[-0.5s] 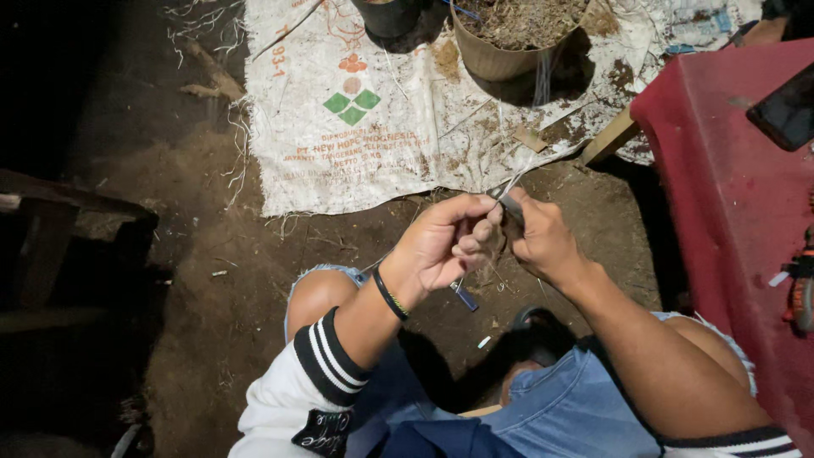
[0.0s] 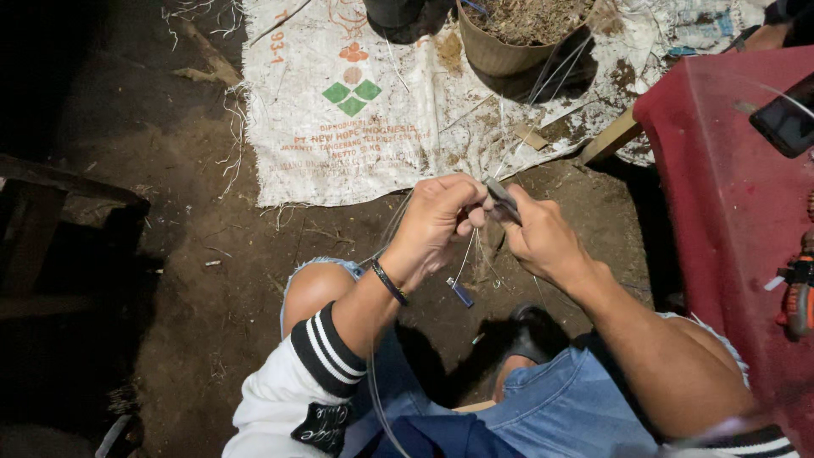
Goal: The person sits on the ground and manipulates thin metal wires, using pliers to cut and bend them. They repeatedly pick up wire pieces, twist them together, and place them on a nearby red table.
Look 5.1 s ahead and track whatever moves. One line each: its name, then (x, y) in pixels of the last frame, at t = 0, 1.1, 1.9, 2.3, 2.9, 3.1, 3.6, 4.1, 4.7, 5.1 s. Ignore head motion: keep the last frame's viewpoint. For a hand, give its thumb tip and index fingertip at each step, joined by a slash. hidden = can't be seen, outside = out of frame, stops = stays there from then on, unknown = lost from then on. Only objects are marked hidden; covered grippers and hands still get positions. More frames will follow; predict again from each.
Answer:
grey metal pliers: (504, 200) (510, 201) (487, 218) (578, 234) (728, 165) (735, 197) stops
thin metal wire: (486, 201) (494, 199) (465, 155) (229, 109) (472, 202) (447, 230) (466, 200) (451, 195) (480, 203) (491, 238)
left hand: (477, 189)/(482, 199) (480, 189)/(487, 201) (444, 178)/(444, 184) (176, 114)/(194, 113) (444, 169)/(455, 164) (482, 185)/(494, 181) (370, 129)/(381, 124) (274, 121)/(282, 116) (303, 126)/(274, 99) (490, 249)/(480, 249)
right hand: (505, 216)/(498, 199) (498, 216)/(500, 198) (502, 246)/(504, 233) (578, 258)/(587, 242) (694, 171)/(729, 154) (550, 205)/(547, 180) (493, 219)/(486, 225) (508, 222)/(502, 225) (525, 213)/(524, 209) (516, 246)/(505, 242)

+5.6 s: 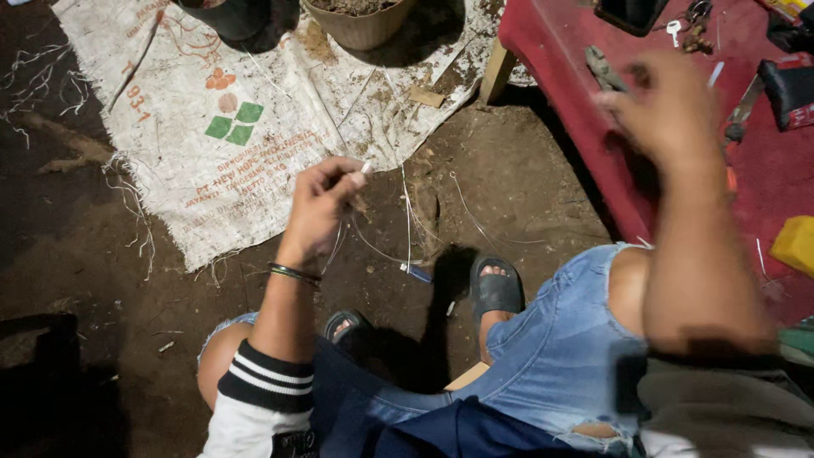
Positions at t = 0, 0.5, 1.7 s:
thin metal wire: (360, 181) (364, 145) (408, 163)
left hand: (362, 178)/(367, 173) (359, 157)/(365, 146) (398, 181)/(405, 172)
right hand: (599, 103)/(637, 70) (676, 135)/(684, 132) (429, 209)/(431, 170)

